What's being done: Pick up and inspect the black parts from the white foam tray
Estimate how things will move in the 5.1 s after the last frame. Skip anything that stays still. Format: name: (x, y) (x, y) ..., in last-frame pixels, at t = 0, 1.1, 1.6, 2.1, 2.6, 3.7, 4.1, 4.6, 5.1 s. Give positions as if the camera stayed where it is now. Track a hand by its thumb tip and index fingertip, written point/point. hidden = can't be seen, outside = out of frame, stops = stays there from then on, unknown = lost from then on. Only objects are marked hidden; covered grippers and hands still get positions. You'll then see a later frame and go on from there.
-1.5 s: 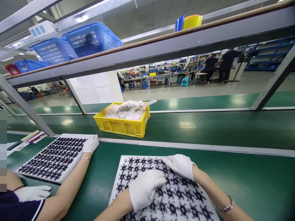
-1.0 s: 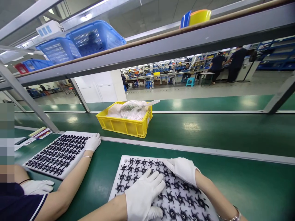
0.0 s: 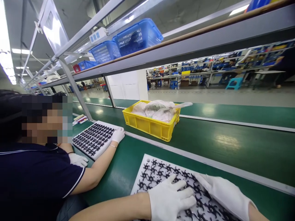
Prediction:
small stack of black star-shaped parts: hidden hidden hidden hidden hidden hidden (206, 186) (185, 176) (182, 176)
left hand: outside/(197, 200) (197, 207)/(194, 202) (202, 206)/(198, 203) (199, 205)/(194, 199) (199, 201)/(195, 201) (205, 207)/(196, 203) (198, 186)/(198, 183) (173, 165)/(178, 165) (179, 174)/(178, 174)
right hand: (196, 175)/(193, 176) (199, 176)/(201, 188) (199, 177)/(198, 184) (196, 175)/(196, 184) (196, 176)/(193, 178) (199, 180)/(198, 186) (205, 175)/(204, 184) (185, 178)/(181, 168) (183, 181)/(178, 170)

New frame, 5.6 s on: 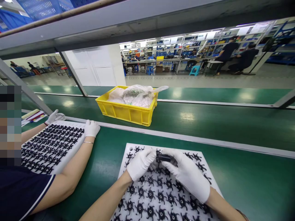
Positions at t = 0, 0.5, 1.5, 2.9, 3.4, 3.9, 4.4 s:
small stack of black star-shaped parts: (164, 158) (165, 159) (165, 164) (166, 160) (164, 162) (169, 163) (169, 167)
left hand: (156, 152)/(156, 159) (158, 156)/(159, 155) (161, 161)/(159, 159) (162, 162)/(161, 148) (164, 166)/(160, 148) (161, 166)/(166, 155) (161, 167)/(166, 164)
right hand: (165, 162)/(162, 153) (165, 163)/(163, 154) (173, 157)/(165, 159) (164, 160)/(166, 159) (167, 158)/(170, 170) (171, 150)/(176, 170) (169, 154)/(173, 173)

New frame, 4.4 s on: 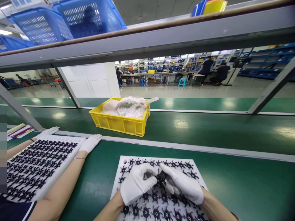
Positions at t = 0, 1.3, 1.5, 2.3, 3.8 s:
left hand: (154, 178)/(158, 175) (154, 172)/(157, 170) (161, 185)/(158, 168) (153, 182)/(158, 171) outside/(183, 189)
right hand: (160, 164)/(165, 184) (161, 162)/(170, 187) (159, 163)/(168, 188) (159, 165)/(169, 188) (171, 153)/(172, 166)

